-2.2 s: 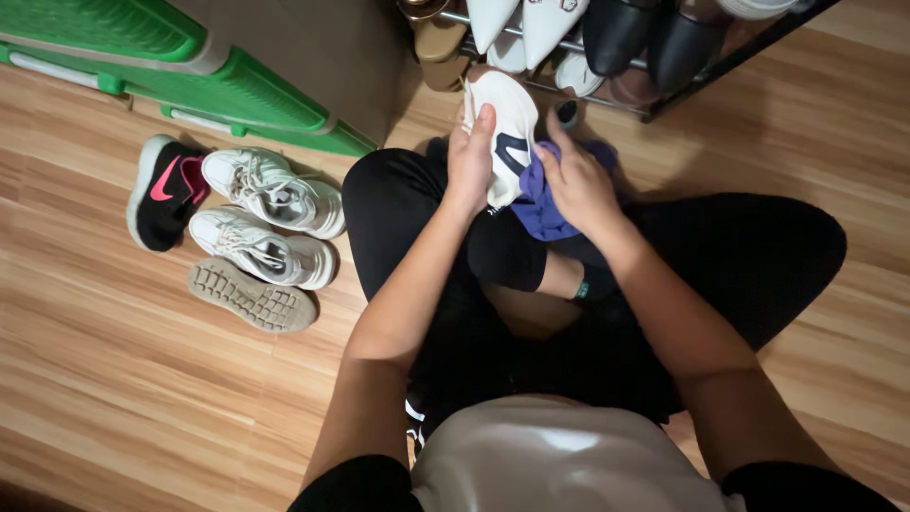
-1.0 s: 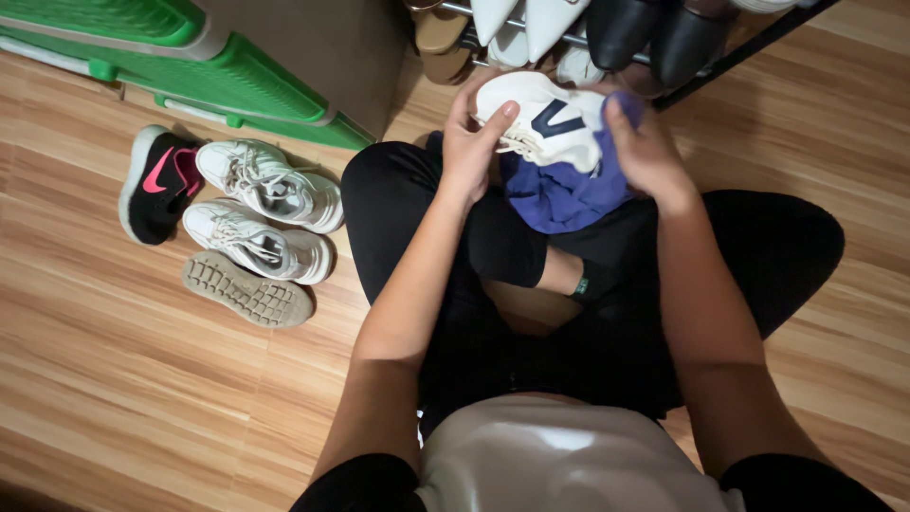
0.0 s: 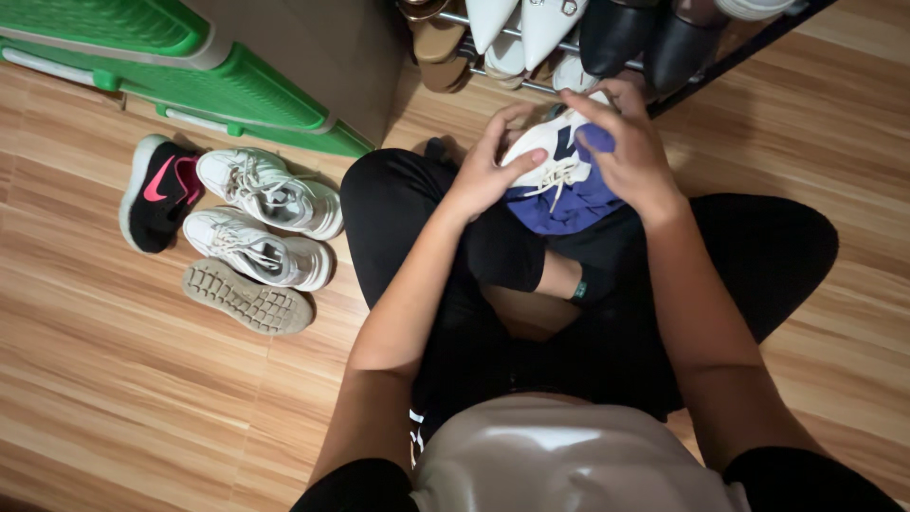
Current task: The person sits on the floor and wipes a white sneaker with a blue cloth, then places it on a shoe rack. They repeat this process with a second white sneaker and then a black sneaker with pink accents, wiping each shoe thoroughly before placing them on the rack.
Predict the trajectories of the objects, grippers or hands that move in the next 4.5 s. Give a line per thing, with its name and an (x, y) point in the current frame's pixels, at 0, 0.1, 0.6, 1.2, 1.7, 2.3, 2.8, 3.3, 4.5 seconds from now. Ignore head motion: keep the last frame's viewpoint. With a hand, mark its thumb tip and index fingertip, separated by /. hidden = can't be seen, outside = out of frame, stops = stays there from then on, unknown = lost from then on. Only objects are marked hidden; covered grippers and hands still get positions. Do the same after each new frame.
small white sneaker with navy logo: (555, 145) (555, 138) (541, 128) (560, 156) (573, 171) (535, 119) (535, 119) (542, 89) (571, 66)
blue cloth: (572, 199) (576, 192) (569, 194) (595, 188) (599, 189) (583, 184) (594, 178) stops
left hand: (540, 157)/(530, 115) (541, 144)/(538, 99) (510, 139)/(523, 120) (520, 154)/(542, 159) (533, 162)/(554, 163) (520, 157)/(512, 122) (526, 144)/(520, 129) (536, 105)/(537, 94) (561, 47)/(559, 49)
right hand: (576, 136)/(565, 96) (605, 108)/(594, 73) (518, 171)/(544, 121) (638, 124)/(621, 53) (667, 82)/(621, 107) (585, 144)/(605, 89) (556, 148)/(567, 96) (564, 133)/(569, 97) (566, 120)/(583, 76)

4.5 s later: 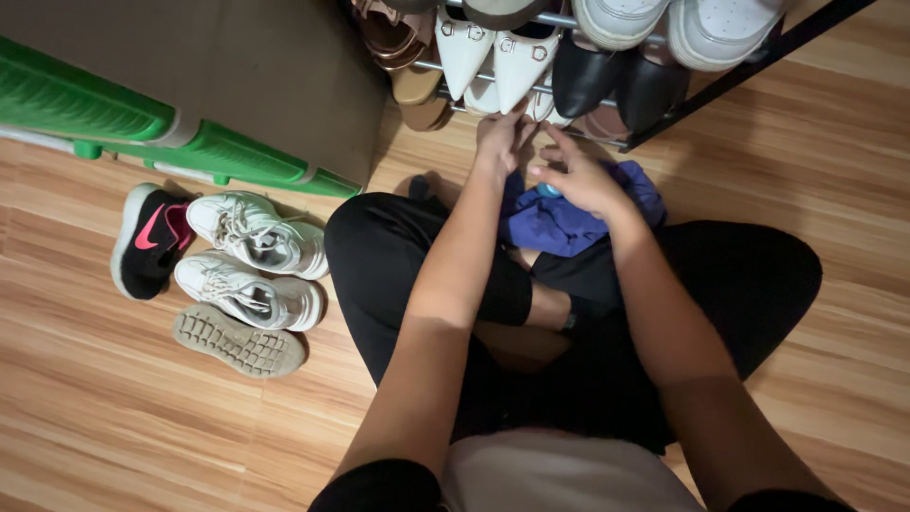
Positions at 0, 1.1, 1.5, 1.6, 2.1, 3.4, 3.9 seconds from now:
chunky white laced sneaker: (259, 233) (259, 233) (259, 233) (259, 233) (247, 233) (337, 202) (464, 159)
left hand: (526, 95)/(525, 97) (285, 337)/(277, 318) (231, 349)/(224, 331) (227, 340)/(214, 320) (219, 328)/(217, 310) (331, 325)/(310, 283) (453, 279)/(432, 210)
right hand: (532, 171)/(547, 125) (313, 348)/(295, 338) (210, 355)/(176, 329) (222, 334)/(192, 309) (232, 299)/(231, 292) (509, 209)/(503, 187) (530, 216)/(542, 181)

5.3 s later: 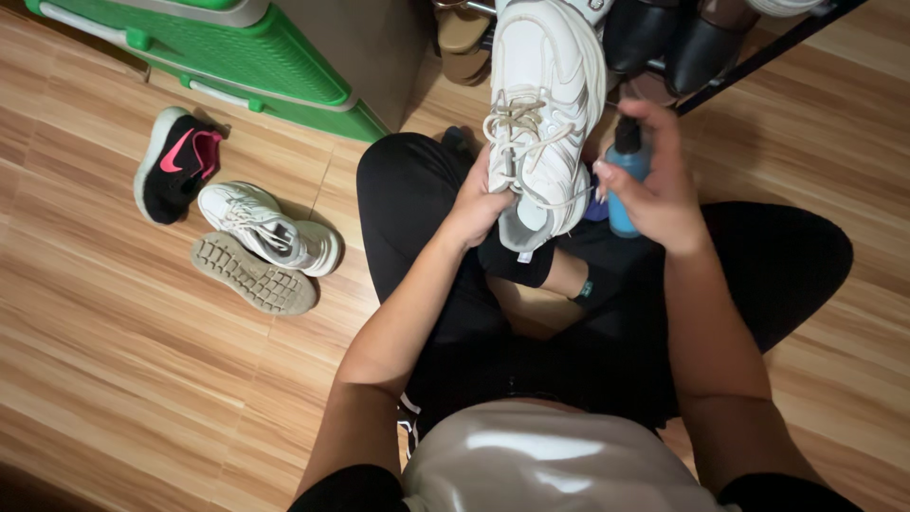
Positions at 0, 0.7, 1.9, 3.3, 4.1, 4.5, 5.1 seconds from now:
blue cloth: (597, 203) (597, 203) (597, 203) (597, 203) (653, 175) (633, 198) (447, 247)
chunky white laced sneaker: (543, 121) (547, 121) (506, 116) (514, 113) (517, 110) (501, 119) (492, 126)
blue spray bottle with black cap: (627, 178) (683, 130) (681, 167) (598, 121) (585, 134) stops
left hand: (515, 196)/(512, 131) (518, 198)/(518, 136) (494, 181)/(498, 140) (502, 181)/(503, 140) (496, 178)/(504, 142) (482, 174)/(501, 147) (476, 160)/(489, 136)
right hand: (601, 166)/(628, 104) (650, 126)/(703, 82) (647, 184)/(677, 128) (582, 134)/(592, 111) (659, 157)/(670, 151) (674, 179)/(671, 168) (532, 137)/(557, 140)

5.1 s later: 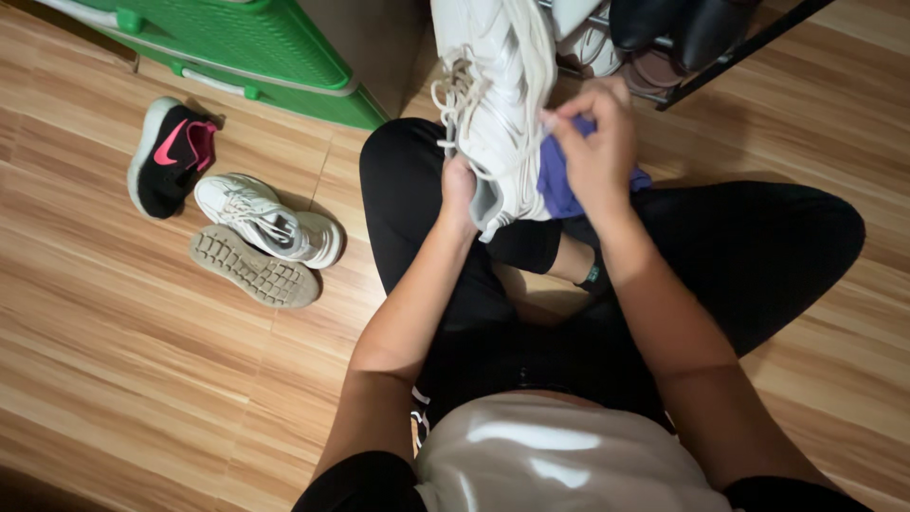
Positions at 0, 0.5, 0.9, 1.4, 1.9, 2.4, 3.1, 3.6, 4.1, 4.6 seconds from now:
blue cloth: (572, 171) (555, 134) (577, 154) (569, 179) (569, 182) (537, 179) (504, 161) (544, 191) (566, 170) (551, 175)
left hand: (481, 142)/(493, 117) (472, 142)/(496, 124) (464, 142)/(487, 125) (471, 144)/(493, 135) (460, 136)/(489, 118) (473, 136)/(498, 127) (479, 140)/(505, 126) (467, 133)/(497, 116) (458, 132)/(486, 112) (449, 129)/(478, 107)
right hand: (542, 114)/(567, 117) (536, 158)/(545, 118) (547, 201)/(545, 172) (581, 149)/(595, 127) (553, 213)/(550, 192) (506, 163)/(489, 144) (525, 158)/(509, 139) (575, 163)/(578, 144) (536, 209)/(539, 186) (576, 177)/(576, 154)

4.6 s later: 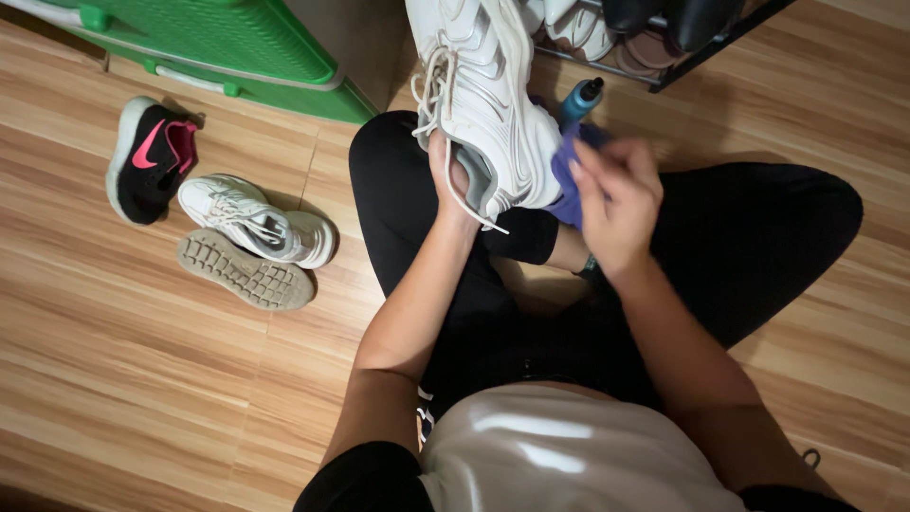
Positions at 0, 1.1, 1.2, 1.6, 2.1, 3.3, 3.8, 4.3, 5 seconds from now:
blue cloth: (576, 174) (590, 168) (589, 171) (626, 126) (575, 129) (606, 171) (593, 88) (593, 131) (640, 113)
chunky white laced sneaker: (483, 102) (487, 98) (490, 98) (539, 113) (536, 111) (568, 116) (570, 123) (563, 114) (553, 110)
left hand: (444, 119)/(474, 95) (443, 118)/(470, 93) (449, 117)/(476, 94) (498, 144)/(522, 121) (496, 148)/(522, 129) (547, 180)/(521, 96) (553, 186)/(530, 108) (541, 180)/(519, 102) (525, 173)/(514, 109)
right hand: (579, 168)/(579, 144) (546, 203)/(537, 186) (551, 212)/(542, 196) (646, 64)/(655, 28) (580, 133)/(574, 104) (624, 154)/(616, 122) (592, 89)/(580, 69) (591, 129)/(595, 115) (653, 51)/(673, 35)

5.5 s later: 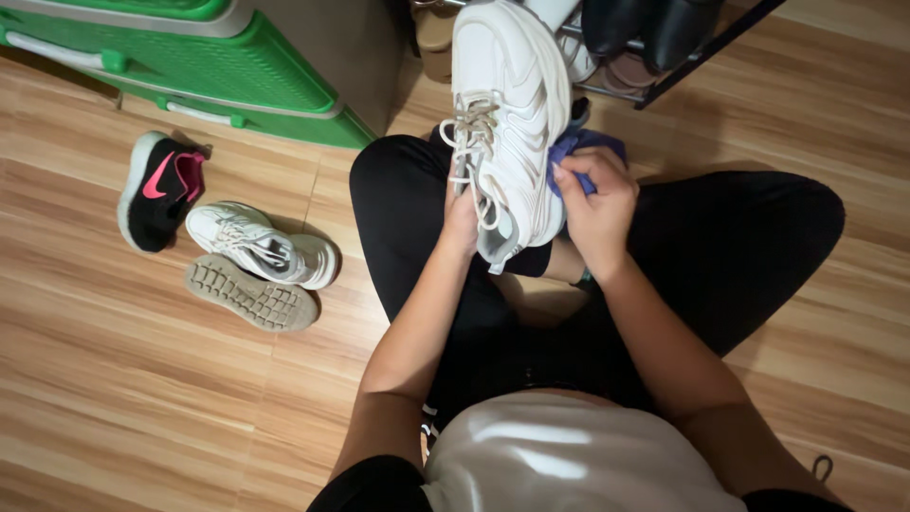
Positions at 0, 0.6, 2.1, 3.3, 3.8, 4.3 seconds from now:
blue cloth: (583, 156) (615, 166) (564, 146) (539, 125) (567, 109) (564, 147)
chunky white laced sneaker: (512, 131) (540, 115) (544, 166) (541, 164) (538, 158) (528, 152)
left hand: (490, 173)/(482, 139) (466, 159)/(481, 114) (546, 194)/(524, 129) (545, 190)/(523, 132) (503, 142)/(524, 137) (487, 141)/(496, 122)
right hand: (559, 168)/(566, 165) (596, 191)/(570, 182) (572, 181)/(532, 168) (547, 157)/(508, 136) (577, 67)/(543, 52) (550, 183)/(525, 155)

